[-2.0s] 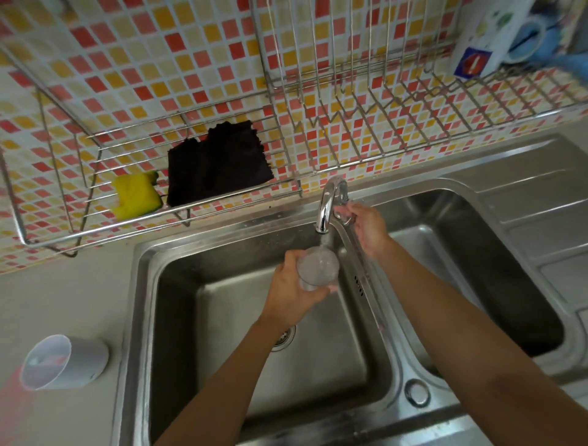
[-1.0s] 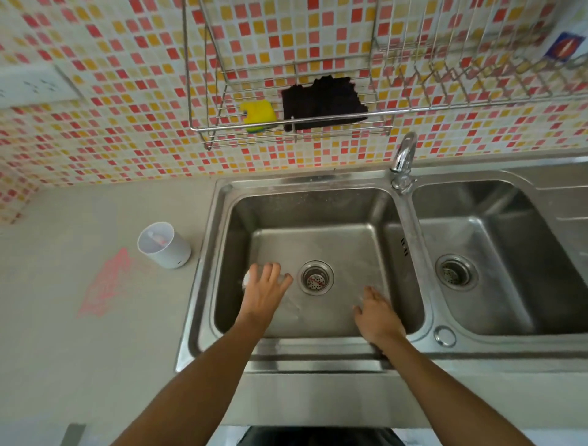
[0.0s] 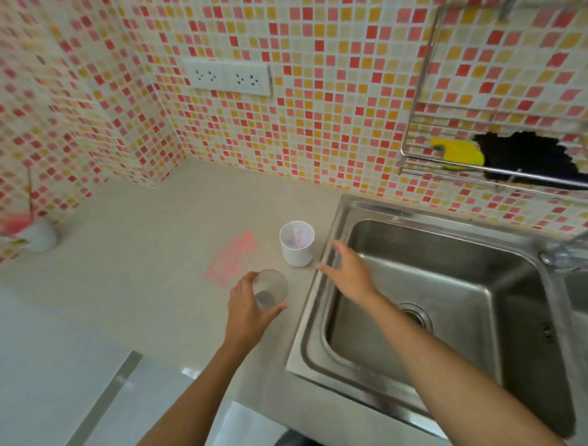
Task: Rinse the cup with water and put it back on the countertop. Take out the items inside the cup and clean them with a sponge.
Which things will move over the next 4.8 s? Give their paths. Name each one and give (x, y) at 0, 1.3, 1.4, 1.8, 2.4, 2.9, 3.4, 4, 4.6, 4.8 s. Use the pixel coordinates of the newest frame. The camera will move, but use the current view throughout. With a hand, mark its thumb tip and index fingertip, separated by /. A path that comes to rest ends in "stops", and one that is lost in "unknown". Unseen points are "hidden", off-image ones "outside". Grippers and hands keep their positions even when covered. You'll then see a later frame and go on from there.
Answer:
small white stick: (298, 238) (292, 231) (294, 220) (340, 207) (379, 214) (460, 230) (486, 251) (502, 249) (519, 255) (508, 251)
yellow sponge: (459, 154) (459, 154) (459, 154) (459, 154) (449, 133) (481, 237) (508, 262) (513, 253) (532, 264) (521, 265)
left hand: (287, 305)/(256, 275) (289, 219)/(292, 222) (289, 208)/(292, 209) (332, 199)/(333, 195) (363, 210)/(362, 207) (452, 228)/(449, 225) (489, 251)/(480, 249) (501, 251)/(497, 243) (517, 252)/(511, 251) (514, 251)/(509, 252)
right hand: (316, 266)/(332, 241) (283, 256)/(304, 225) (288, 259)/(311, 219) (425, 137)/(416, 131) (452, 127)/(454, 110) (482, 237)/(487, 207) (503, 268)/(504, 239) (517, 261)/(515, 240) (531, 274)/(539, 244) (521, 277)/(530, 247)

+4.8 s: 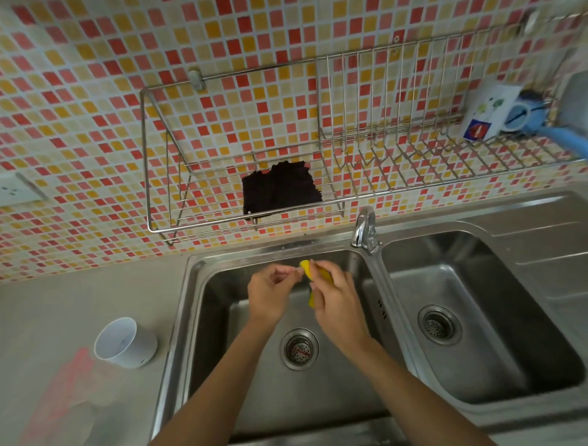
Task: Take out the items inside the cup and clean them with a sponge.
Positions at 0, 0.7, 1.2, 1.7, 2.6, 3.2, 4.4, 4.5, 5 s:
small white stick: (300, 270) (318, 279) (310, 284) (315, 277) (360, 275) (353, 275) (288, 314) (288, 314) (312, 304)
yellow sponge: (312, 278) (333, 283) (323, 277) (330, 278) (373, 262) (378, 297) (371, 260) stops
left hand: (299, 271)/(298, 272) (310, 273)/(307, 279) (306, 288)/(306, 282) (303, 275)/(306, 282) (354, 265)/(355, 260) (350, 267)/(353, 257) (279, 307)/(278, 299) (279, 307)/(278, 299) (301, 296)/(301, 290)
right hand: (317, 288)/(310, 260) (332, 293)/(332, 266) (326, 285)/(319, 271) (331, 285)/(330, 260) (375, 259)/(375, 239) (373, 285)/(370, 274) (365, 253)/(361, 257) (363, 250)/(359, 252) (365, 256)/(362, 245)

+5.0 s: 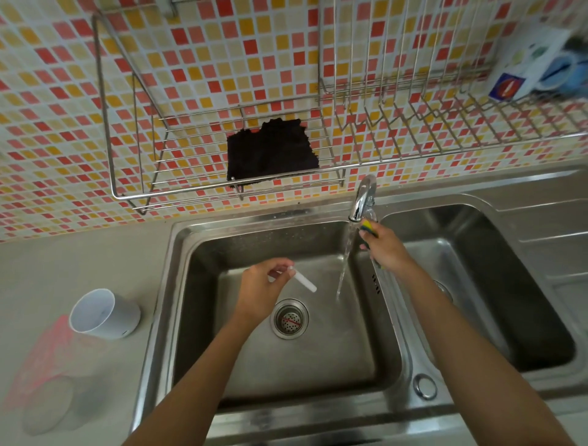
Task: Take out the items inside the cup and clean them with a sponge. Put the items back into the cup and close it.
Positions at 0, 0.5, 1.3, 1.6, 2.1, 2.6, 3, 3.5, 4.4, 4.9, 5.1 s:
clear plastic cup: (55, 405) (55, 405) (55, 405) (55, 405) (55, 405) (55, 405) (55, 405) (55, 405) (64, 394) (52, 406) (55, 408)
white cup-shaped lid: (104, 315) (104, 315) (104, 315) (104, 315) (104, 315) (103, 315) (101, 313) (104, 312) (88, 355) (35, 386) (45, 386)
small white stick: (303, 280) (257, 281) (186, 289) (114, 268) (49, 305) (78, 317) (81, 313) (93, 313) (53, 379) hidden hidden
yellow sponge: (368, 229) (358, 267) (268, 246) (182, 140) (185, 166) (205, 168) stops
left hand: (292, 271)/(292, 265) (253, 280)/(247, 282) (175, 284)/(173, 283) (92, 258)/(93, 254) (45, 299)/(50, 296) (69, 309)/(72, 305) (69, 305)/(73, 300) (84, 300)/(93, 292) (75, 416)/(50, 378) (71, 404)/(45, 365) (69, 405)/(45, 367)
right hand: (362, 229)/(359, 217) (355, 265)/(354, 270) (255, 248)/(251, 251) (139, 125)/(150, 115) (144, 151)/(158, 158) (103, 341)/(106, 292) (84, 343)/(92, 296) (87, 338)/(88, 296) (102, 371)/(67, 336) (30, 418)/(7, 370) (18, 403)/(24, 366)

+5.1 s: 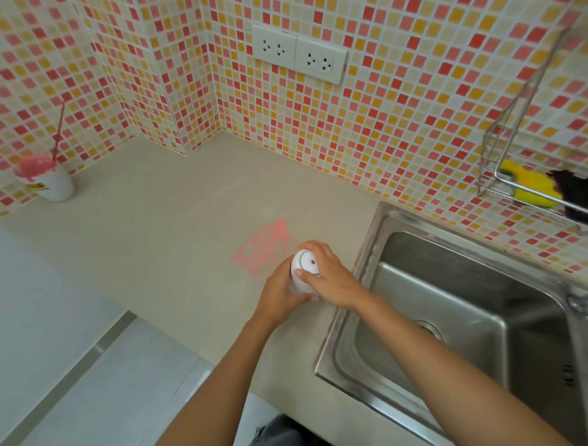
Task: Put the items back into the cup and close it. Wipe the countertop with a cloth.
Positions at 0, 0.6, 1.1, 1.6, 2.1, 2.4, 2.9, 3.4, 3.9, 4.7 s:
clear plastic cup: (299, 290) (308, 293) (308, 293) (308, 293) (308, 293) (308, 293) (308, 293) (277, 250) (247, 208) (231, 204)
white cup-shaped lid: (307, 270) (312, 270) (312, 270) (312, 270) (312, 270) (312, 270) (312, 270) (311, 268) (235, 181) (217, 177)
black cloth: (571, 194) (571, 194) (571, 194) (567, 203) (551, 189) (578, 171) (362, 266) (346, 283) (259, 301) (290, 220)
left hand: (321, 296)/(308, 256) (293, 292)/(283, 250) (428, 266)/(421, 221) (579, 209)/(569, 160) (586, 210)/(572, 163) (508, 216)/(502, 171) (338, 280)/(314, 229) (319, 295)/(313, 250) (254, 202)/(232, 167) (235, 195)/(214, 162)
right hand: (295, 271)/(299, 247) (314, 250)/(327, 225) (467, 275)/(486, 251) (580, 185)/outside outside/(587, 181) outside (368, 265)/(372, 262) (339, 290)/(336, 271) (229, 302)/(237, 272) (260, 213)/(274, 197)

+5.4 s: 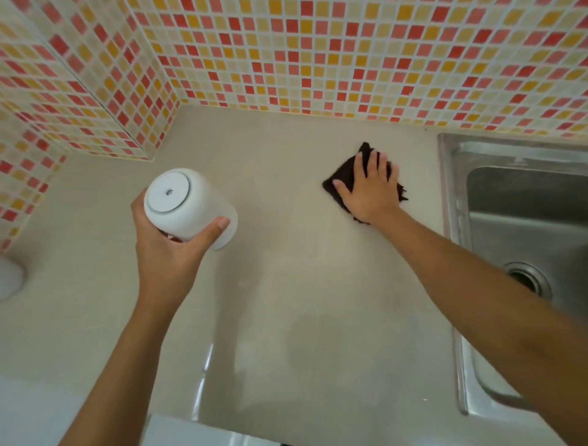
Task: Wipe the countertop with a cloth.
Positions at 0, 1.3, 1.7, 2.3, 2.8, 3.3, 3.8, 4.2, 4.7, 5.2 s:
clear plastic cup: (221, 228) (245, 215) (246, 219) (273, 248) (310, 243) (330, 243) (324, 240) stops
white cup-shaped lid: (180, 204) (208, 183) (212, 188) (247, 220) (292, 213) (321, 212) (326, 225) stops
black cloth: (364, 184) (294, 255) (298, 363) (355, 267) (404, 193) (402, 357) (405, 263) (402, 271) (463, 262) outside
left hand: (222, 221)/(165, 182) (249, 202)/(192, 163) (253, 207)/(198, 167) (284, 238)/(231, 201) (324, 235)/(278, 192) (351, 235)/(306, 190) (350, 254)/(287, 211) (378, 280)/(358, 261) (446, 238)/(440, 234) outside
right hand: (337, 181)/(362, 159) (258, 275)/(277, 233) (277, 409)/(267, 342) (323, 291)/(334, 246) (377, 203)/(388, 171) (369, 392)/(369, 326) (375, 269)/(397, 232) (407, 250)/(389, 225) (487, 244)/(475, 231) outside

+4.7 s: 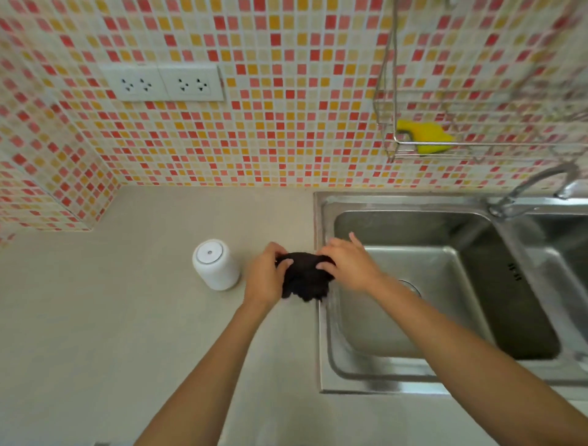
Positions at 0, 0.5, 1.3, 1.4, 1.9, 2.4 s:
black cloth: (305, 275) (469, 208) (483, 134) (481, 136) (484, 138) (496, 131)
left hand: (287, 260)/(284, 257) (442, 179)/(443, 170) (464, 110)/(456, 101) (464, 121)/(455, 100) (482, 114)/(465, 119) (477, 129)/(449, 113)
right hand: (318, 261)/(316, 254) (482, 195)/(481, 180) (498, 110)/(497, 98) (489, 116)/(488, 100) (478, 129)/(467, 120) (523, 124)/(500, 127)

